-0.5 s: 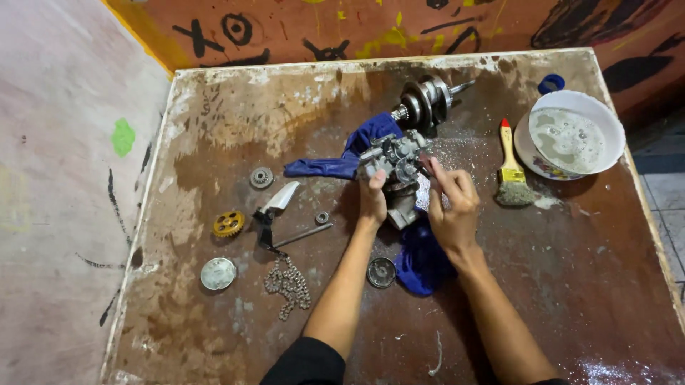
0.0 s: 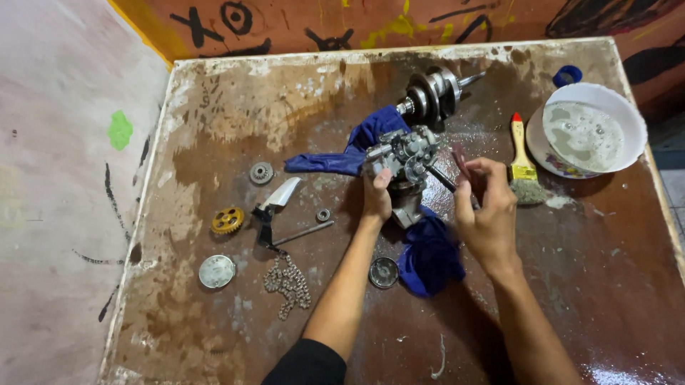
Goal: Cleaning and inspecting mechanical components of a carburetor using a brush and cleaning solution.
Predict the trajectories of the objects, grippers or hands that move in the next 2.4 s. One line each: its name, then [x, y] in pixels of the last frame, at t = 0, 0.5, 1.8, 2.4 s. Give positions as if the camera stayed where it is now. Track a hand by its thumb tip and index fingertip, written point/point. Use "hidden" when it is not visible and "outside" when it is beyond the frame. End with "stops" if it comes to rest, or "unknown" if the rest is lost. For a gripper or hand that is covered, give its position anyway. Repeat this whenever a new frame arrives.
small dark red brush: [462, 167] [430, 164] [435, 150] [586, 115]
left hand: [386, 171]/[387, 174] [398, 177]/[398, 159] [404, 177]/[400, 157] [397, 174]/[398, 164]
right hand: [463, 182]/[466, 168] [442, 167]/[440, 157] [435, 151]/[432, 153] [596, 103]/[601, 111]

